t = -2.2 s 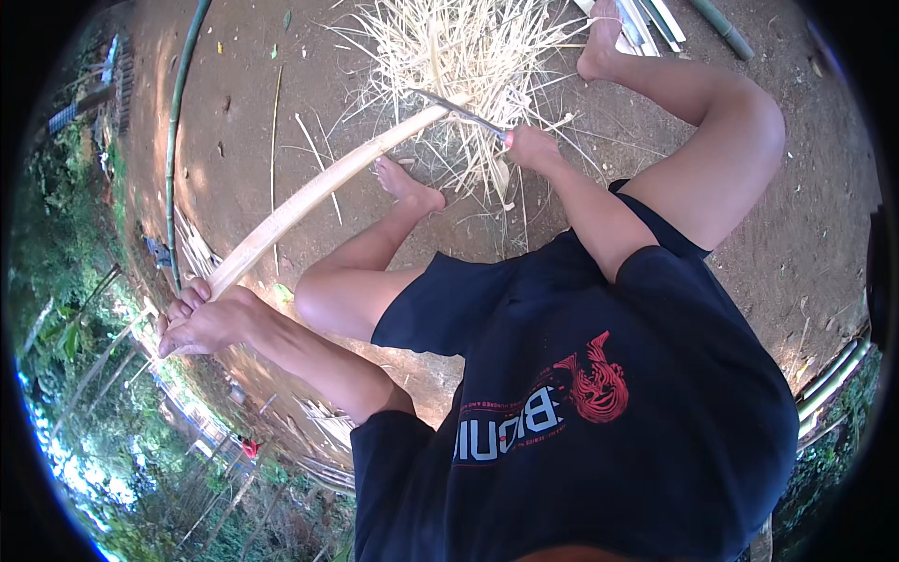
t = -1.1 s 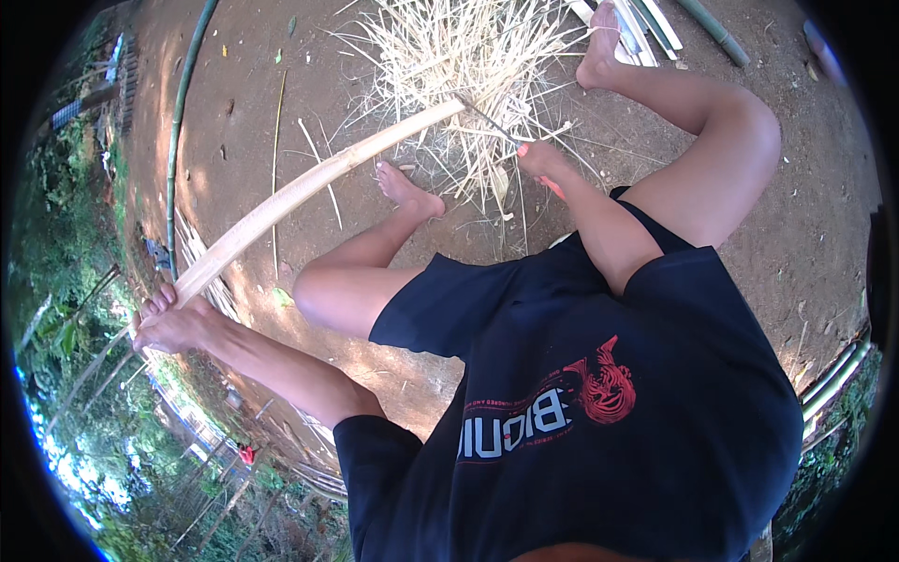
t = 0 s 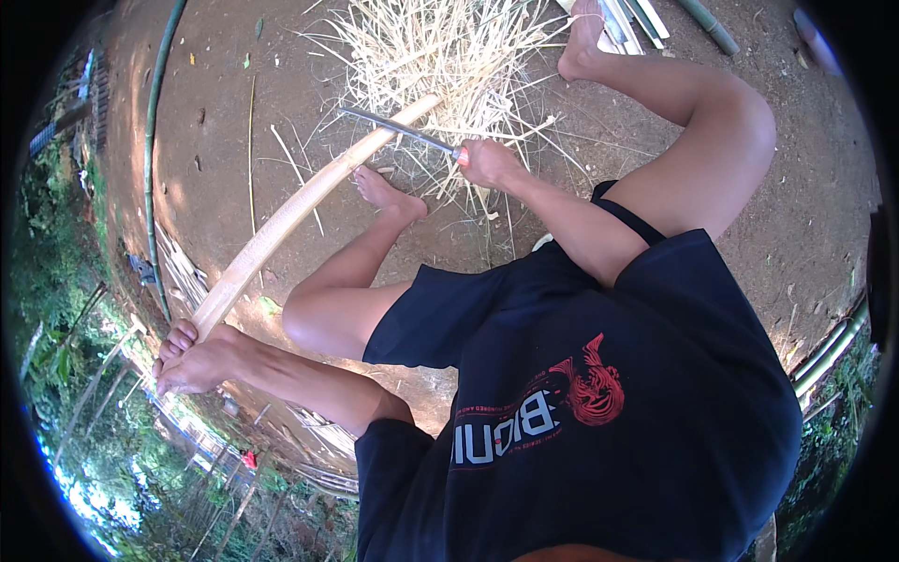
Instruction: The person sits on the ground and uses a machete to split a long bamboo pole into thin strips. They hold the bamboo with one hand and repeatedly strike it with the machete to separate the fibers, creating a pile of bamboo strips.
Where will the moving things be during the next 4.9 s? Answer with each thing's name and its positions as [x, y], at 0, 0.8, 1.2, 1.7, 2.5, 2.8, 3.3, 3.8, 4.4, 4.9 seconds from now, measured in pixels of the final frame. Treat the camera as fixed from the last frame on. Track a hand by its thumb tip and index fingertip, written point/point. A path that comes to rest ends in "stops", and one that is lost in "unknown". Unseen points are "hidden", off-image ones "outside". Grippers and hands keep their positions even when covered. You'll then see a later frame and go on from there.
machete with orange handle: [424, 139] [462, 125] [382, 167] [378, 177] [487, 113] [397, 152] [380, 182] [470, 121] [415, 154] [399, 176]
left hand: [156, 400]/[162, 360] [149, 385]/[153, 336] [147, 385]/[163, 355] [152, 393]/[168, 362] [143, 369]/[159, 340] [151, 371]/[159, 331] [155, 394]/[159, 346] [158, 394]/[162, 344] [157, 384]/[168, 352] [153, 385]/[166, 351]
right hand: [471, 167]/[471, 161] [478, 164]/[484, 166] [442, 195]/[436, 181] [455, 200]/[451, 190] [518, 136]/[524, 135] [450, 180]/[450, 174] [449, 194]/[446, 186] [501, 153]/[503, 147] [459, 188]/[460, 180] [461, 192]/[459, 182]

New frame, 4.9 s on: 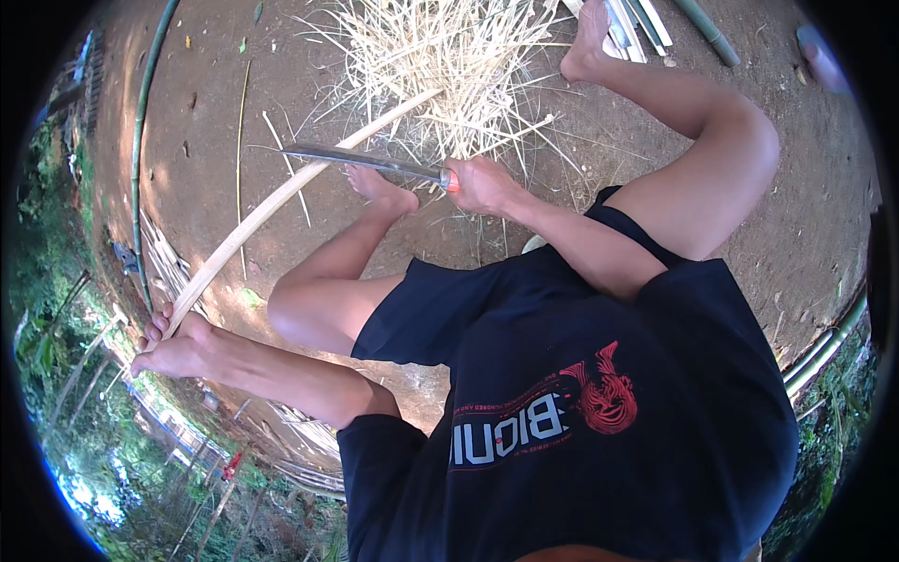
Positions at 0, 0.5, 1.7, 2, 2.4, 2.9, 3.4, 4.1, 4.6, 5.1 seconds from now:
split bamboo strip: [271, 205] [265, 200] [253, 196] [263, 196] [265, 194] [266, 197] [260, 190] [267, 205] [263, 195] [253, 229]
machete with orange handle: [393, 167] [450, 119] [363, 157] [420, 129] [419, 132] [437, 127] [442, 123] [436, 125] [451, 119] [473, 119]
left hand: [131, 379]/[144, 342] [125, 365]/[144, 332] [127, 347]/[126, 319] [126, 354]/[129, 331] [126, 353]/[131, 333] [125, 350]/[132, 330] [118, 334]/[125, 314] [130, 353]/[137, 333] [124, 344]/[130, 322] [111, 418]/[113, 406]
right hand: [455, 186]/[454, 176] [488, 148]/[492, 145] [429, 186]/[426, 171] [458, 167]/[459, 159] [464, 165]/[463, 157] [477, 158]/[477, 148] [478, 159]/[478, 153] [474, 154]/[474, 146] [483, 153]/[488, 145] [502, 150]/[514, 139]

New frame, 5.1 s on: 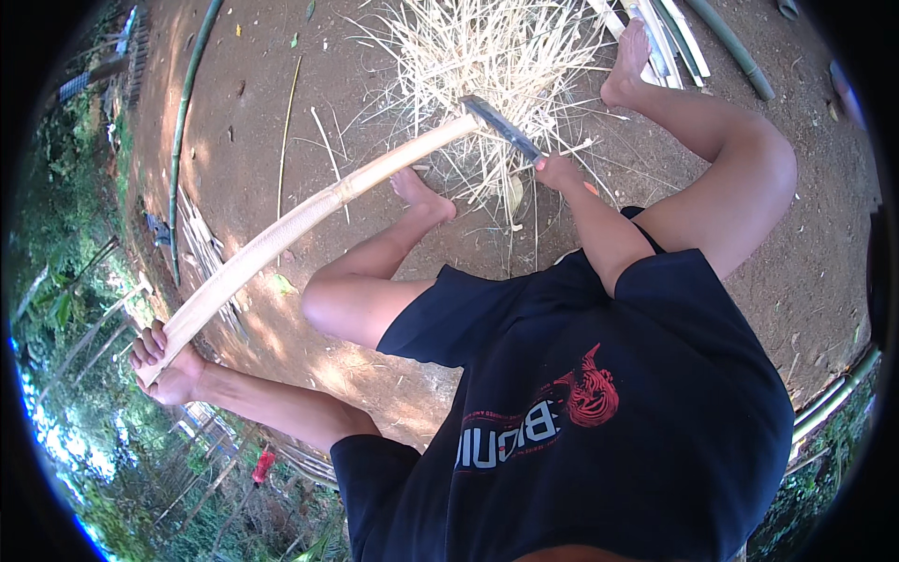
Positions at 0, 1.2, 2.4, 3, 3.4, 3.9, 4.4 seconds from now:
split bamboo strip: [298, 222] [432, 142] [269, 116] [265, 152] [298, 193] [300, 179] [306, 157]
machete with orange handle: [514, 136] [528, 168] [499, 135] [443, 148] [430, 144] [394, 166] [442, 128]
left hand: [135, 380]/[140, 369] [497, 241]/[496, 209] [105, 213]/[117, 196] [114, 243]/[115, 216] [162, 300]/[161, 272] [160, 300]/[156, 270] [152, 284]/[147, 253]
right hand: [539, 169]/[552, 159] [463, 164]/[461, 177] [514, 179]/[531, 172] [509, 235]/[513, 202] [481, 196]/[481, 184] [469, 204]/[465, 188] [492, 175]/[489, 162]

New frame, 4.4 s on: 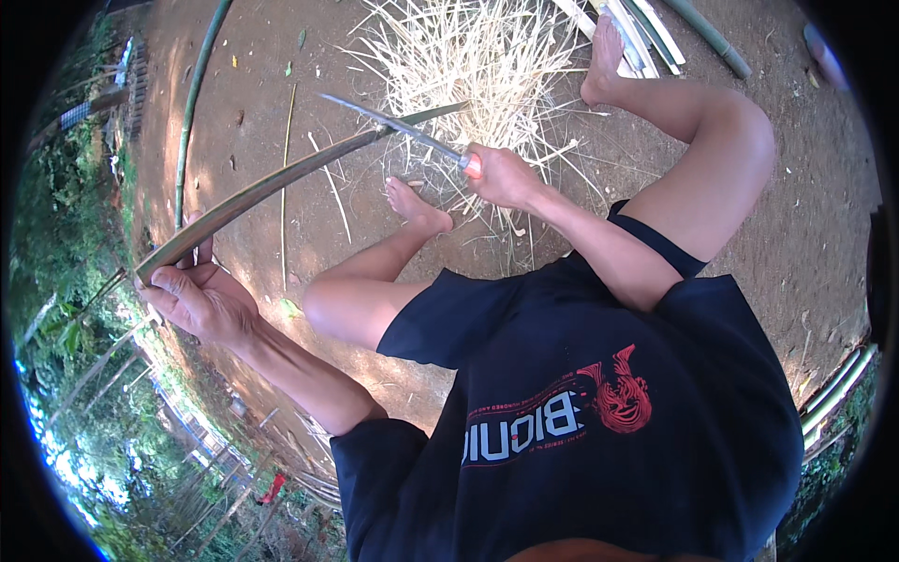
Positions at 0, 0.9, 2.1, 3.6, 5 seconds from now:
split bamboo strip: [298, 170] [297, 187] [300, 190] [314, 210] [319, 221]
machete with orange handle: [424, 139] [427, 164] [397, 175] [356, 225] [394, 185]
left hand: [160, 285]/[156, 257] [135, 330]/[158, 276] [143, 336]/[167, 290] [144, 358]/[171, 318] [154, 385]/[178, 336]
right hand: [477, 181]/[473, 169] [471, 206]/[468, 191] [464, 208]/[458, 191] [428, 244]/[417, 223] [461, 208]/[456, 195]

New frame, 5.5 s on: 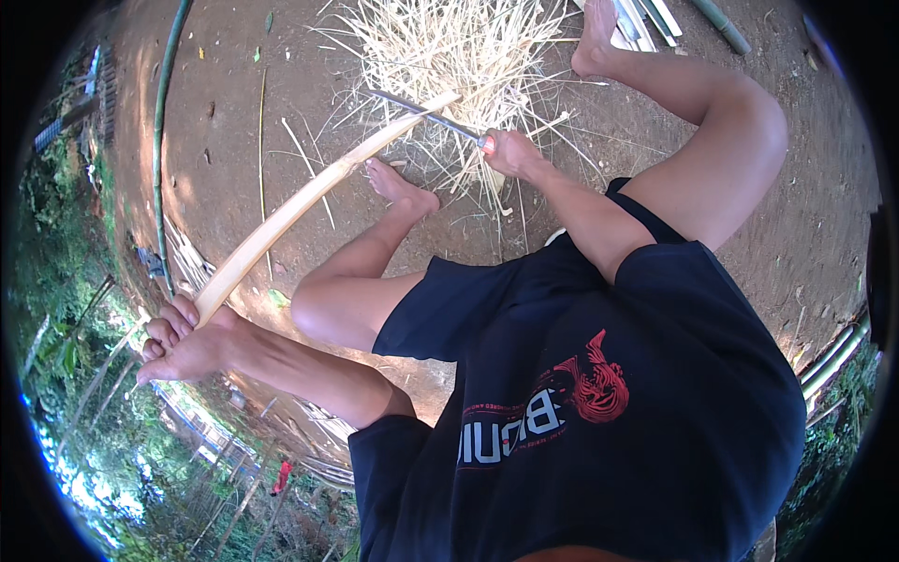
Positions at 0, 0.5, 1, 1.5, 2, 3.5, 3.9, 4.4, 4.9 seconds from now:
split bamboo strip: [295, 208] [271, 191] [291, 224] [305, 212] [301, 225] [304, 202] [297, 195] [306, 206] [302, 208]
machete with orange handle: [452, 125] [480, 123] [362, 176] [338, 217] [413, 144] [489, 117] [501, 122] [434, 146] [447, 130]
left hand: [137, 387]/[154, 345] [117, 342]/[135, 303] [151, 409]/[176, 359] [157, 421]/[180, 370] [157, 413]/[184, 366] [149, 383]/[175, 350] [136, 355]/[150, 311] [163, 397]/[177, 351] [161, 393]/[178, 349]
right hand: [491, 152]/[492, 147] [495, 158]/[500, 160] [425, 202]/[423, 189] [428, 209]/[421, 200] [465, 171]/[456, 161] [518, 147]/[519, 138] [520, 150]/[526, 155] [475, 177]/[474, 168] [489, 165]/[489, 155]

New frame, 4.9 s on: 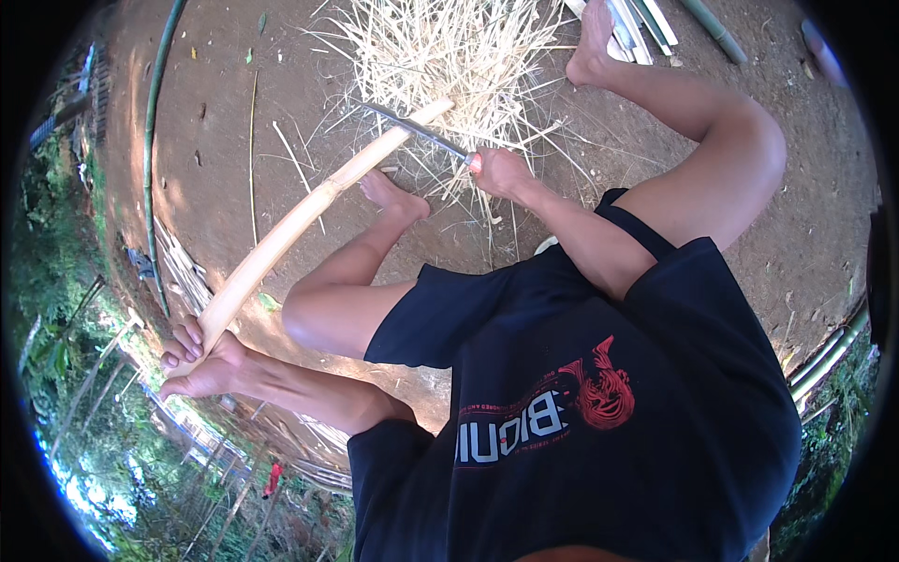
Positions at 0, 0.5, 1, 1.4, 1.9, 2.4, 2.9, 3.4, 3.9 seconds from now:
split bamboo strip: [295, 223] [293, 225] [284, 220] [284, 241] [301, 254] [310, 276] [312, 270] [312, 281] [323, 262]
machete with orange handle: [438, 140] [472, 135] [378, 183] [347, 222] [352, 206] [332, 238] [363, 193] [330, 241] [384, 171]
left hand: [161, 410]/[177, 366] [162, 404]/[176, 365] [151, 391]/[166, 347] [162, 423]/[176, 371] [191, 457]/[201, 398] [207, 476]/[216, 414] [204, 470]/[218, 411] [207, 475]/[221, 416] [200, 464]/[217, 410]
right hand: [480, 175]/[480, 165] [503, 166]/[505, 158] [442, 206]/[439, 195] [423, 230]/[417, 218] [424, 223]/[417, 209] [423, 229]/[413, 215] [431, 209]/[422, 195] [420, 229]/[411, 216] [447, 191]/[439, 180]

